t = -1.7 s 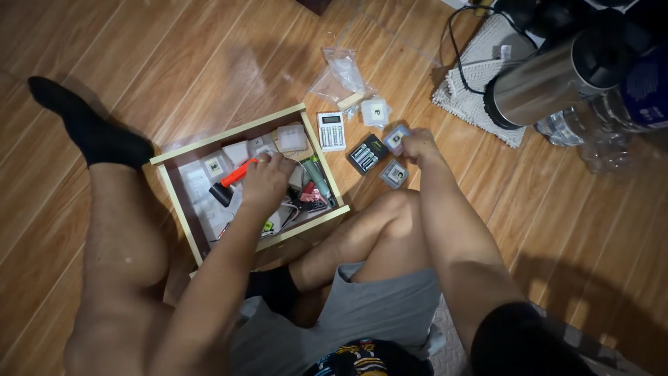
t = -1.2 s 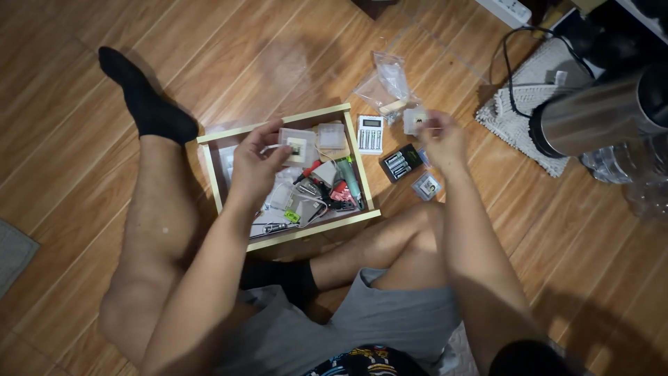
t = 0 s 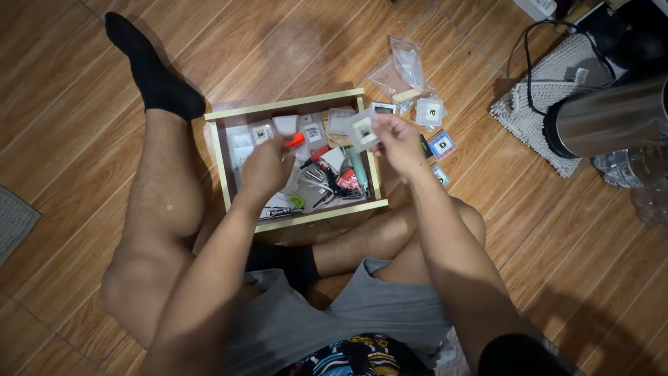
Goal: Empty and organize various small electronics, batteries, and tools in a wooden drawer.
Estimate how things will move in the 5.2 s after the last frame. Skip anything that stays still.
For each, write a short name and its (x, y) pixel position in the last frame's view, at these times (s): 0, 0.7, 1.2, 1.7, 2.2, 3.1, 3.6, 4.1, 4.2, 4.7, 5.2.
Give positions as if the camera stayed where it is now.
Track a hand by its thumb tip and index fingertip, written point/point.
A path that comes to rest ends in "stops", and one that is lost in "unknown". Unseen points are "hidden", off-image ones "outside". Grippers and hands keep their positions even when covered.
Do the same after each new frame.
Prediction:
clear battery case with letter label: (364, 129) (384, 159) hidden hidden hidden (383, 175) stops
clear battery case labeled 2: hidden (270, 164) (309, 150) (348, 155) (340, 150) (336, 150) (337, 147) (365, 158) (376, 153) stops
left hand: (293, 155)/(290, 139) (278, 177)/(270, 155) (305, 150)/(311, 124) (351, 179)/(341, 131) (339, 160)/(331, 136) (333, 133)/(339, 119) (325, 133)/(342, 121) (332, 165)/(333, 179) (320, 192)/(305, 198) (285, 219)/(285, 219) (342, 176)/(351, 166)
right hand: (374, 125)/(368, 120) (389, 153)/(390, 148) (342, 154)/(332, 142) (364, 136)/(340, 133) (345, 154)/(335, 134) (329, 172)/(337, 127) (333, 171)/(344, 134) (395, 134)/(369, 119) (402, 129)/(369, 120) (398, 131)/(370, 133) (391, 133)/(367, 128)

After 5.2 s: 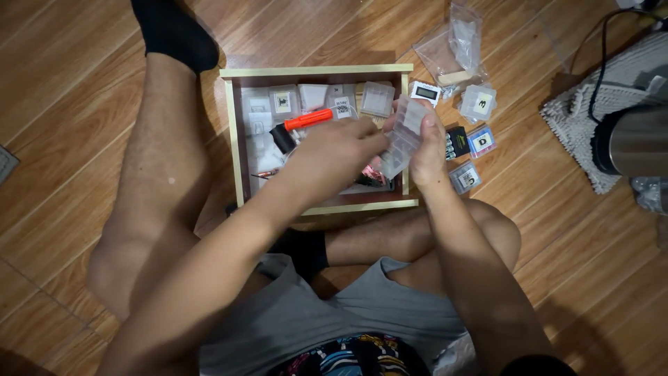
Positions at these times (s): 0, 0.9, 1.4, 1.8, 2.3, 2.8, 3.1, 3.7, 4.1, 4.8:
clear battery case labeled 2: (404, 138) (437, 124) (432, 122) (436, 123) (436, 128) (429, 131) (428, 130) (416, 124) (411, 133) (383, 140)
silver AA battery: hidden (409, 142) (405, 143) (407, 143) (410, 148) (408, 154) (408, 150) (393, 142) (390, 163) (375, 158)
silver AA battery: hidden hidden hidden (379, 149) (379, 149) (380, 138) (381, 131) (382, 112) (383, 126) (385, 152)
left hand: (367, 156)/(380, 146) (351, 187)/(359, 184) (326, 184)/(332, 179) (352, 179)/(356, 174) (322, 138)/(329, 129) (372, 165)/(372, 161) (375, 158)/(374, 152) (378, 115)/(376, 102) (396, 143)/(403, 132) (359, 115)/(375, 127)
right hand: (431, 114)/(400, 103) (463, 101)/(447, 90) (456, 99)/(439, 89) (459, 99)/(441, 91) (452, 98)/(439, 95) (448, 103)/(434, 97) (450, 100)/(434, 95) (450, 100)/(427, 87) (446, 115)/(408, 96) (432, 131)/(376, 104)

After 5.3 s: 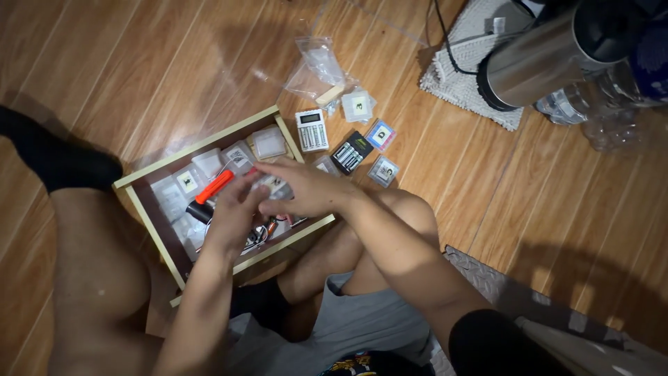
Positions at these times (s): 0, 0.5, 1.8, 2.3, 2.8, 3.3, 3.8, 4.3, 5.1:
clear battery case labeled 2: (271, 187) (256, 187) (296, 200) (350, 174) (373, 172) (318, 187) stops
clear battery case labeled 3: (357, 106) (353, 106) (403, 111) (406, 94) (403, 94) (329, 143) (251, 151) (270, 143) (305, 107)
white charger plug: (260, 188) (260, 188) (260, 188) (260, 188) (260, 188) (260, 188) hidden hidden (239, 168)
left hand: (263, 186)/(266, 173) (246, 194)/(246, 179) (284, 202)/(287, 191) (348, 179)/(340, 163) (370, 173)/(368, 158) (344, 159)/(303, 109) (270, 165)/(243, 124) (266, 153)/(252, 128) (245, 177)/(235, 162)
right hand: (264, 210)/(256, 162) (353, 133)/(352, 87) (396, 111)/(408, 102) (413, 95)/(415, 79) (427, 76)/(404, 78) (350, 104)/(311, 117) (273, 176)/(261, 153) (296, 139)/(280, 137) (319, 102)/(320, 93)

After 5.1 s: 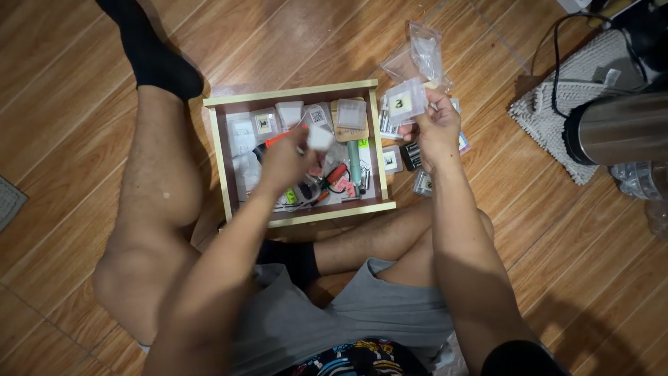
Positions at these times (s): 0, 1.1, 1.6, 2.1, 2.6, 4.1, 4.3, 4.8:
clear battery case labeled 3: (405, 101) (384, 134) (365, 122) (356, 135) (360, 140) (361, 137) (360, 134) (365, 136)
white charger plug: (319, 138) (284, 161) stops
left hand: (313, 148)/(308, 130) (314, 178)/(315, 175) (315, 176)/(312, 170) (370, 170)/(363, 159) (368, 174)/(368, 146) (352, 144)/(347, 136) (349, 150)/(352, 142) (279, 138)/(281, 132)
right hand: (415, 101)/(418, 92) (376, 133)/(374, 115) (372, 123)/(378, 127) (365, 130)/(357, 126) (365, 130)/(355, 126) (366, 124)/(359, 121) (369, 119)/(362, 118) (372, 118)/(360, 115)

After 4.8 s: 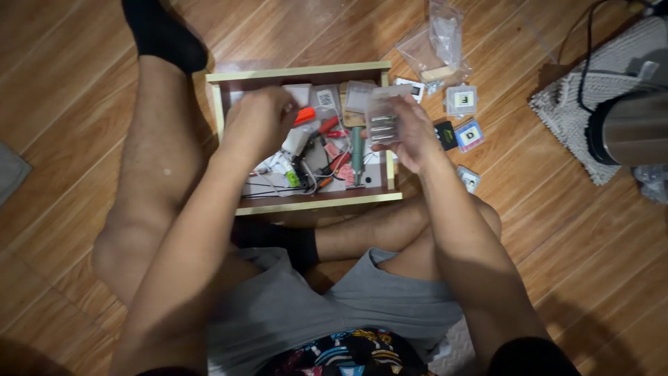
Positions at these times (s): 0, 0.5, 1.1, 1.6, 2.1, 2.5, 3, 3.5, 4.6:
clear battery case labeled 3: (386, 117) (388, 120) (389, 122) (390, 120) (397, 117) (398, 115) (399, 115) (400, 116) (393, 119)
silver AA battery: (383, 136) (389, 138) (389, 141) (391, 139) (395, 135) (397, 134) (399, 134) (399, 134) (394, 137)
silver AA battery: (382, 128) (387, 129) (388, 132) (390, 130) (395, 127) (397, 126) (397, 125) (399, 127) (393, 129)
silver AA battery: (382, 119) (387, 119) (387, 123) (389, 121) (394, 119) (396, 118) (397, 117) (399, 116) (392, 119)
left hand: (297, 113)/(299, 107) (290, 171)/(303, 168) (279, 161)/(280, 162) (315, 175)/(302, 167) (300, 165)/(298, 165) (314, 183)/(320, 181) (252, 152)/(253, 155) (333, 179)/(331, 177) (346, 188)/(346, 188)
right hand: (395, 98)/(382, 95) (399, 100)/(388, 95) (396, 106)/(385, 99) (399, 103)/(388, 98) (407, 99)/(393, 97) (409, 99)/(398, 95) (414, 97)/(397, 94) (417, 94)/(403, 90) (406, 101)/(391, 94)

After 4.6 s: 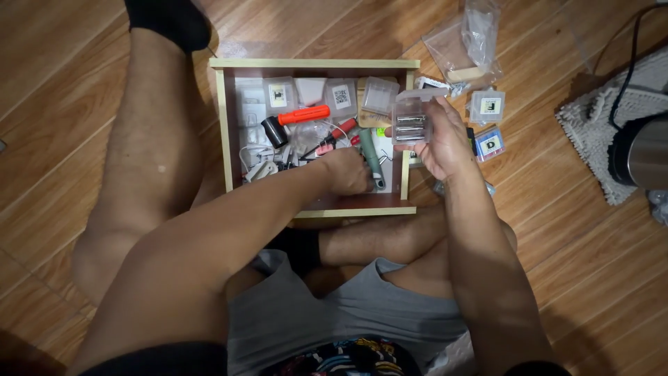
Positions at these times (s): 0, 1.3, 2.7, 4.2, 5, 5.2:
clear battery case labeled 3: (411, 119) (448, 115) (532, 156) stops
unlabeled clear plastic case: (380, 96) (380, 96) (375, 87) (356, 159) (492, 181) (500, 187)
flat wooden piece: (373, 115) hidden (391, 82) (502, 106) hidden hidden
left hand: (352, 185)/(351, 185) (386, 154)/(416, 121) (368, 114)/(382, 86) (380, 179)/(374, 146) (495, 184)/(508, 148) (378, 127)/(377, 100)
right hand: (429, 101)/(411, 92) (447, 114)/(442, 87) (496, 109)/(512, 101) (486, 139)/(514, 108) (509, 183)/(507, 174) (511, 186)/(519, 184)

